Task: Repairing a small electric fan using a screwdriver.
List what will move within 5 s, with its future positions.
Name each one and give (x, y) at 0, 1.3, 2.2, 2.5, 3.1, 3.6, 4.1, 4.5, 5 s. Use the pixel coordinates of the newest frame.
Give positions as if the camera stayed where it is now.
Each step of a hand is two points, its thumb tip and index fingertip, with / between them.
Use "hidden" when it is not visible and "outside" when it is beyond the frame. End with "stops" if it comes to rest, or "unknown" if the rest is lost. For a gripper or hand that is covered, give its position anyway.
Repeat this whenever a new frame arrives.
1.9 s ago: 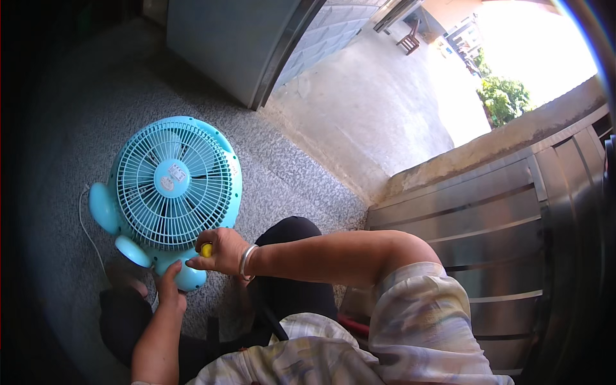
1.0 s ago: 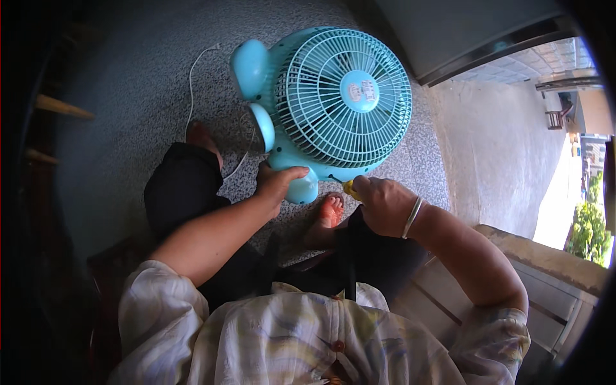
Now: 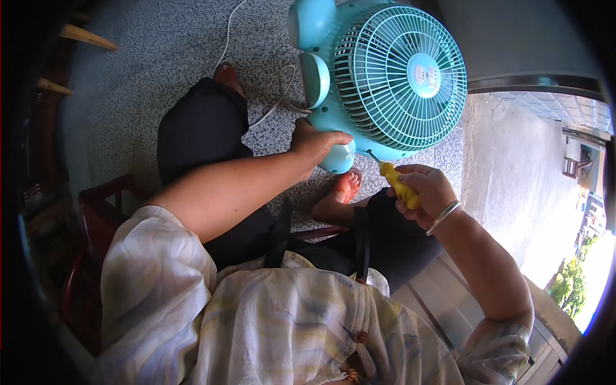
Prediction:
turquoise electric fan: (389, 83) (391, 82) (384, 85) (382, 86) (378, 85) stops
yellow-handled screwdriver: (395, 179) (396, 170) (400, 159) (414, 165) (415, 166) (420, 167) (418, 171) (408, 185) (406, 180)
left hand: (348, 139)/(339, 128) (351, 139)/(340, 130) (347, 141)/(338, 130) (342, 134)/(334, 126) (341, 135)/(328, 123) (336, 134)/(324, 123) (339, 135)/(330, 126) stops
right hand: (403, 171)/(393, 173) (407, 187)/(401, 167) (416, 164)/(414, 158) (415, 172)/(431, 154) (410, 173)/(425, 155) (424, 180)/(435, 162) (415, 183)/(431, 164) (400, 206)/(417, 183) (397, 203)/(422, 181)

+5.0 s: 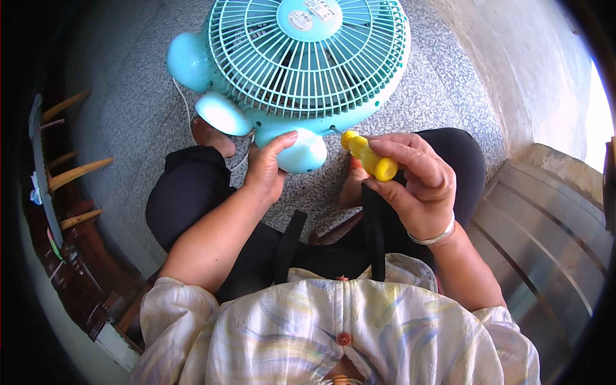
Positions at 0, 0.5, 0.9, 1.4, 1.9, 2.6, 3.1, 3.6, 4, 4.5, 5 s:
turquoise electric fan: (300, 60) (300, 60) (300, 59) (299, 59) (297, 59) (297, 60) (298, 60) (299, 62) (299, 62) (300, 67) (300, 73)
yellow-handled screwdriver: (363, 150) (374, 141) (376, 142) (375, 144) (375, 151) (377, 159) (374, 154) (371, 143) (373, 144) (371, 132) (367, 135)
right hand: (371, 180)/(381, 140) (378, 163)/(388, 129) (377, 169)/(394, 134) (368, 178)/(386, 139) (367, 166)/(388, 146) (376, 174)/(387, 151) (372, 169)/(384, 145) (370, 153)/(389, 134) (376, 151)/(393, 139) (368, 141)/(392, 130) (369, 150)/(372, 132)

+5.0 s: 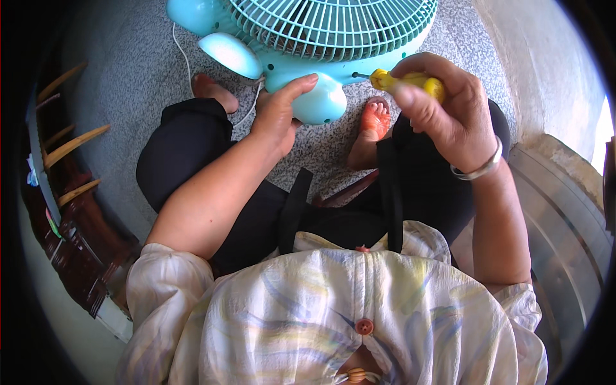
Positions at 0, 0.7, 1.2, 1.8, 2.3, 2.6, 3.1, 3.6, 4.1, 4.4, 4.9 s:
turquoise electric fan: (318, 19) (319, 16) (318, 13) (322, 3) (321, 5) (318, 2) outside outside outside outside (316, 0)
yellow-handled screwdriver: (398, 83) (393, 72) (394, 75) (411, 74) (412, 78) (408, 95) (415, 86) (419, 85) (426, 107) (428, 90) (419, 104)
left hand: (310, 76)/(312, 74) (316, 76)/(314, 75) (317, 76)/(314, 75) (309, 75)/(321, 73) (310, 76)/(317, 72) (311, 76)/(317, 73) (323, 77)/(315, 69) (328, 74)/(320, 63) (329, 75)/(324, 66) (327, 79)/(323, 69) (314, 82)/(318, 76)
right hand: (401, 99)/(403, 80) (386, 83)/(406, 59) (390, 78)/(417, 54) (429, 66)/(432, 63) (437, 63)/(422, 64) (433, 110)/(414, 75) (443, 102)/(425, 93) (447, 100)/(421, 78) (423, 99)/(418, 110) (445, 80)/(427, 82) (422, 130)/(425, 81)

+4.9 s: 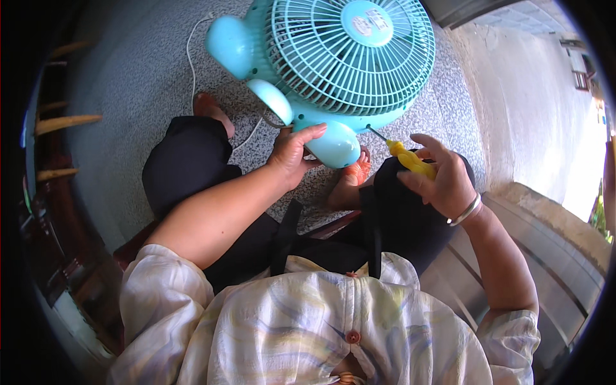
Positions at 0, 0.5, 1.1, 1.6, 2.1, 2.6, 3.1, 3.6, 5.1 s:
yellow-handled screwdriver: (406, 158) (415, 136) (417, 144) (415, 136) (415, 139) (414, 138) (411, 147) stops
right hand: (407, 178)/(413, 140) (409, 143)/(418, 129) (401, 149)/(430, 150) (418, 143)/(421, 139) (424, 140)/(434, 134) (419, 143)/(432, 131) (416, 165)/(420, 137) (420, 157)/(425, 138) (422, 162)/(422, 148)

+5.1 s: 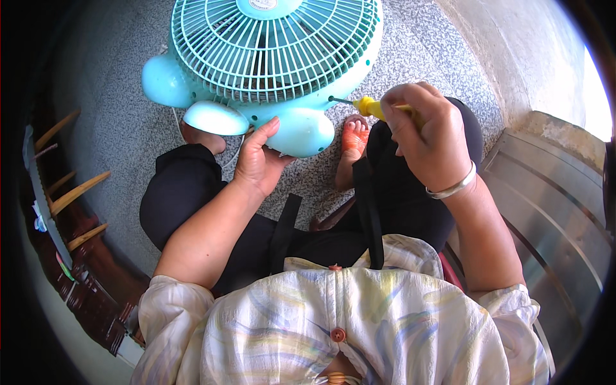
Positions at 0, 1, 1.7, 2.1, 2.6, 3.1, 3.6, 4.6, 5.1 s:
turquoise electric fan: hidden (269, 41) (270, 47) (268, 46) (257, 39) (261, 42) (267, 41) (274, 44) (268, 44)
yellow-handled screwdriver: (377, 109) (394, 188) (353, 156) (346, 156) (347, 152) (346, 143) (351, 137) (362, 167) (362, 172)
right hand: (395, 123)/(389, 106) (417, 211)/(418, 198) (358, 171)/(360, 149) (356, 164)/(365, 147) (352, 158)/(371, 145) (338, 142)/(368, 133) (349, 144)/(361, 121) (373, 182)/(370, 161) (373, 204)/(378, 161)

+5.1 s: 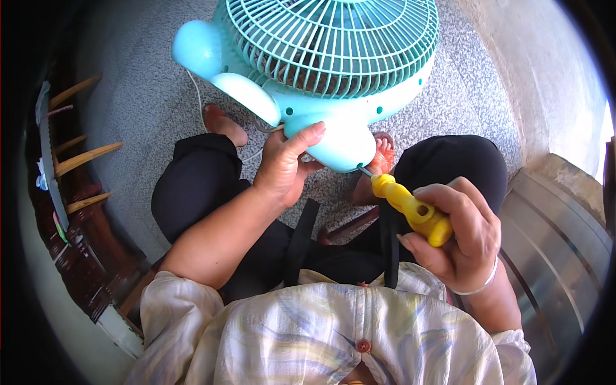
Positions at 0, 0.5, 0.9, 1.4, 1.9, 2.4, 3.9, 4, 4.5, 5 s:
turquoise electric fan: (321, 46) (328, 49) (324, 50) (324, 50) (334, 50) stops
yellow-handled screwdriver: (404, 202) (437, 221) (431, 205) (403, 189) (395, 191) (388, 185) (399, 175) (396, 179) (383, 188) (395, 186)
left hand: (320, 125)/(326, 113) (322, 124)/(325, 110) (320, 126)/(323, 114) (325, 124)/(327, 115) (333, 121)/(334, 112) (341, 119)/(336, 108) (343, 117)/(339, 106) stops
right hand: (407, 235)/(423, 196) (439, 257)/(471, 217) (437, 231)/(462, 195) (408, 206)/(424, 175) (412, 218)/(400, 191) (406, 201)/(402, 185) (401, 188)/(395, 161) (412, 198)/(399, 177) (392, 207)/(376, 172) (410, 179)/(392, 167)

